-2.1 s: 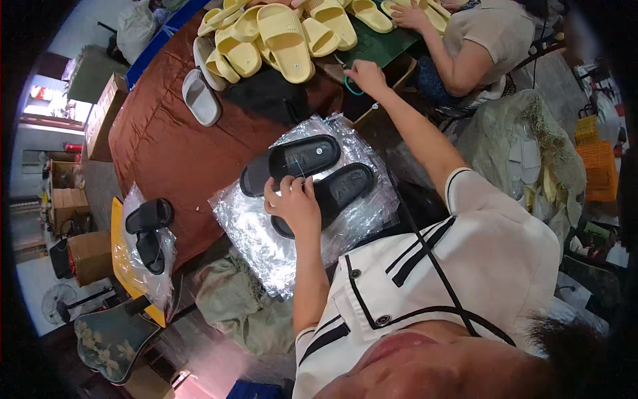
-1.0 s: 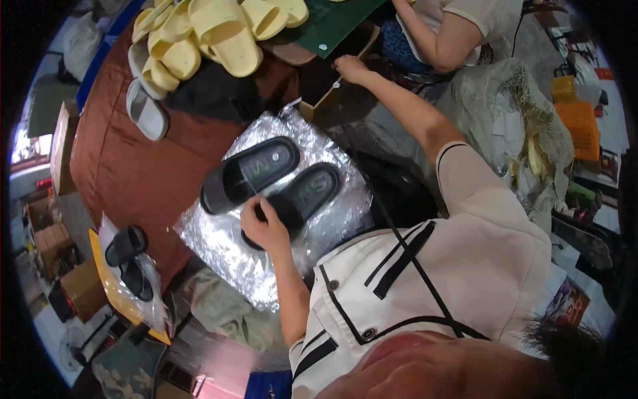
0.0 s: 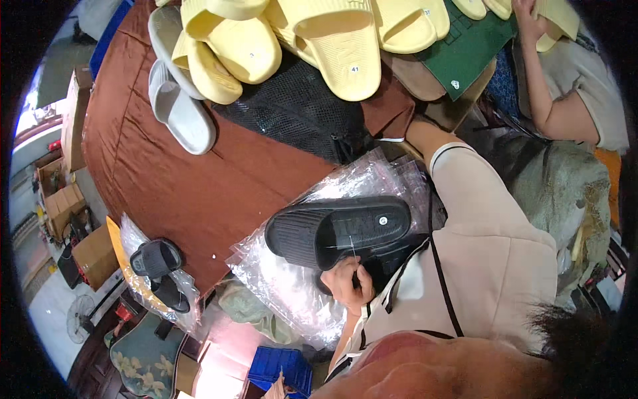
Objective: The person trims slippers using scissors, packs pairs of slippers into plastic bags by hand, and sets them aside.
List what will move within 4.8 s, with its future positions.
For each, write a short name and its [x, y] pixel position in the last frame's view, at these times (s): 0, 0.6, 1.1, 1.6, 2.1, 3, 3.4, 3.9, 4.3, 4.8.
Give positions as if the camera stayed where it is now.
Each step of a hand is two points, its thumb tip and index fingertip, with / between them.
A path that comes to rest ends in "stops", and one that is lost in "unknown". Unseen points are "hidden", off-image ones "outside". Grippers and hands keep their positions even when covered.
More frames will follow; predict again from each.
thin plastic tie: [352, 248] [353, 250] [355, 248] [363, 242] [364, 238] [366, 237] [363, 238] [353, 238] [345, 237] [346, 249]
left hand: [359, 265]/[356, 262] [360, 265]/[356, 262] [361, 264]/[357, 262] [365, 260]/[360, 259] [368, 256]/[361, 255] [371, 256]/[363, 254] [367, 255]/[359, 253] [364, 255]/[358, 253] [351, 250]/[346, 246] [352, 263]/[349, 259]
right hand: [410, 129]/[409, 126] [421, 125]/[418, 121] [419, 132]/[415, 128] [426, 133]/[422, 130] [434, 129]/[429, 127] [424, 139]/[419, 139] [419, 139]/[413, 139] [419, 136]/[410, 136] [421, 128]/[418, 122] [418, 138]/[418, 134]

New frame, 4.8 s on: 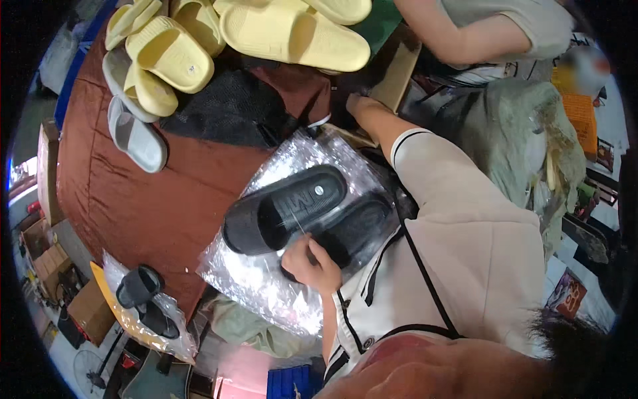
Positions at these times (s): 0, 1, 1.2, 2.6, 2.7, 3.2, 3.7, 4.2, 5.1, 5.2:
teal-handled scissors: hidden hidden hidden [398, 89] [401, 127] [359, 207] [345, 198] [339, 165] [280, 79] [280, 79]
thin plastic tie: [301, 227] [300, 226] [299, 220] [296, 214] [296, 212] [299, 214] [300, 213] [315, 246] [359, 335] [348, 307]
left hand: [311, 241]/[307, 237] [310, 241]/[306, 236] [310, 236]/[305, 232] [307, 227]/[302, 224] [306, 225]/[303, 223] [310, 227]/[303, 224] [310, 225]/[304, 222] [310, 231]/[305, 230] [356, 366]/[353, 354] [346, 360]/[344, 348]
right hand: [361, 122]/[361, 119] [352, 118]/[354, 117] [347, 107]/[349, 105] [399, 101]/[380, 101] [412, 142]/[386, 138] [368, 232]/[374, 194] [351, 221]/[371, 186] [341, 191]/[350, 158] [351, 261]/[323, 265] [370, 293]/[346, 298]

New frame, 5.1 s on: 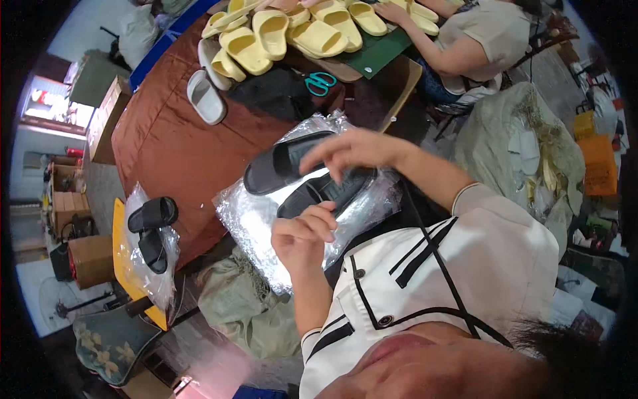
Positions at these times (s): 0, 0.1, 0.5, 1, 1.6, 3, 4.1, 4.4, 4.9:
thin plastic tie: [314, 195] [315, 187] [307, 174] [365, 149] hidden hidden hidden hidden hidden
left hand: [304, 238]/[307, 234] [297, 229]/[301, 226] [329, 222]/[339, 222] [354, 206]/[354, 201] [302, 200]/[299, 190] [315, 174]/[308, 169] [318, 170]/[311, 166] [318, 171]/[311, 167] [311, 175]/[306, 169]
right hand: [329, 167]/[309, 168] [340, 200]/[319, 199] [341, 195]/[316, 195] [371, 116]/[367, 127] [385, 103]/[386, 110] [329, 140]/[322, 135] [331, 134]/[328, 130] [332, 135]/[330, 132] [325, 149]/[324, 145]

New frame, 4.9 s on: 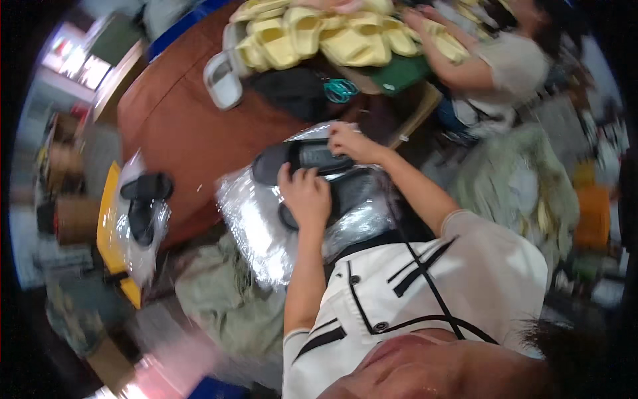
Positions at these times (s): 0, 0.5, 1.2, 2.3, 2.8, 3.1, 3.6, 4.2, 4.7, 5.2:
black slipper: [302, 160] [311, 159] [310, 160] [310, 160] [310, 160] [306, 160] [303, 113] [367, 161] [349, 169] [363, 129]
black slipper: [334, 197] [334, 197] [334, 197] [334, 197] [334, 197] [332, 194] [332, 195] [330, 193] [322, 193] [319, 135]
small white size sticker: hidden [346, 142] [363, 121] [405, 139] hidden hidden hidden hidden hidden hidden
left hand: [318, 178]/[314, 171] [319, 180]/[316, 172] [319, 179]/[316, 172] [318, 180]/[315, 172] [317, 183]/[312, 172] [315, 205]/[296, 187] [323, 233]/[306, 179] [320, 234]/[301, 182] [316, 228]/[298, 182] [261, 235]/[227, 221]
right hand: [335, 155]/[335, 151] [338, 159]/[337, 152] [363, 122]/[363, 119] [404, 137]/[411, 134] [381, 110]/[382, 100] [288, 156]/[260, 158] [299, 106]/[259, 94] [375, 125]/[381, 116] [351, 147]/[343, 141] [399, 109]/[389, 99]

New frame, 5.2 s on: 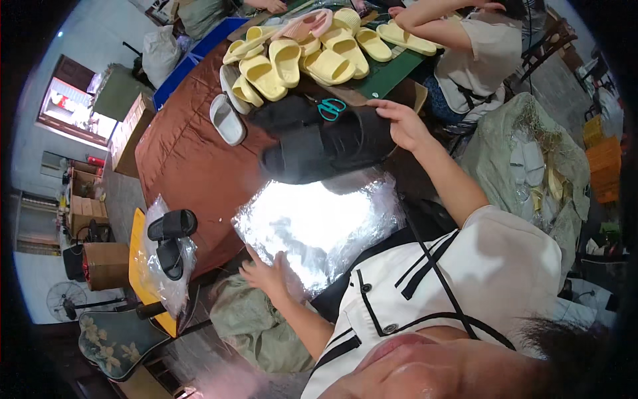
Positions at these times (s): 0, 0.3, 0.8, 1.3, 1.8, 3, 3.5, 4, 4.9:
black slipper: [351, 140] [314, 73] [299, 44] [295, 41] stops
black slipper: [314, 155] [279, 62] [284, 48] [278, 43] [272, 39] stops
stack of clear plastic bags: [319, 217] [312, 220] [315, 218] [318, 220] [316, 215] [263, 289] [269, 315] [188, 360] [162, 273]
pair of black slippers: [171, 239] [171, 239] [171, 239] [171, 239] [171, 239] [163, 250] [175, 243] [182, 197] [221, 186]
left hand: [280, 256]/[246, 246] [274, 266]/[243, 263] [281, 261]/[266, 253] [272, 257]/[267, 254] [284, 252]/[273, 241] [293, 324]/[291, 321] [293, 339]/[289, 338] outside/[189, 396] [186, 292]/[179, 292]
right hand: [378, 113]/[367, 107] [340, 70]/[333, 57] [309, 52]/[312, 34] [346, 172]/[347, 146] [353, 163]/[345, 146] [186, 247]/[162, 251] [178, 247]/[166, 243] [177, 191]/[173, 197] [233, 178]/[215, 182]

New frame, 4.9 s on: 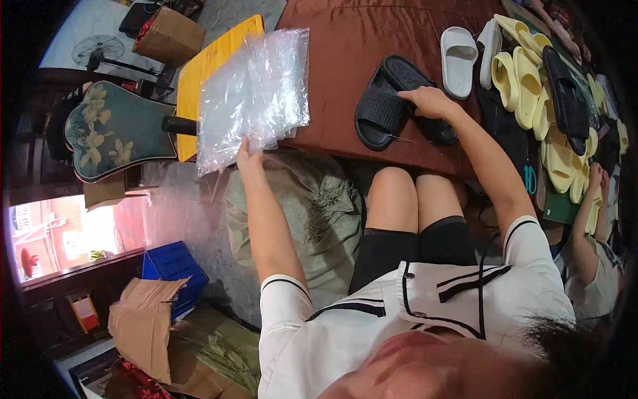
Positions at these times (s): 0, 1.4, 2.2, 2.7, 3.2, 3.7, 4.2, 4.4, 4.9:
stack of clear plastic bags: [244, 105] [265, 90] [247, 106] [241, 107] [357, 186] stops
pair of black slippers: [399, 102] [409, 104] [304, 54] [277, 86] [296, 81] stops
left hand: [251, 142]/[243, 134] [251, 108]/[251, 112] [272, 124]/[267, 124] [261, 127]/[260, 132] [308, 177]/[297, 166] [437, 207]/[442, 196] [440, 211]/[445, 204] [436, 208]/[441, 199] [447, 226]/[452, 219]
right hand: [420, 115]/[399, 95] [411, 114]/[416, 101] [328, 60]/[311, 56] [318, 109]/[299, 104] [492, 205]/[493, 187] [530, 339]/[541, 334] [511, 350]/[516, 348] [527, 350]/[530, 349] [520, 347]/[538, 337]

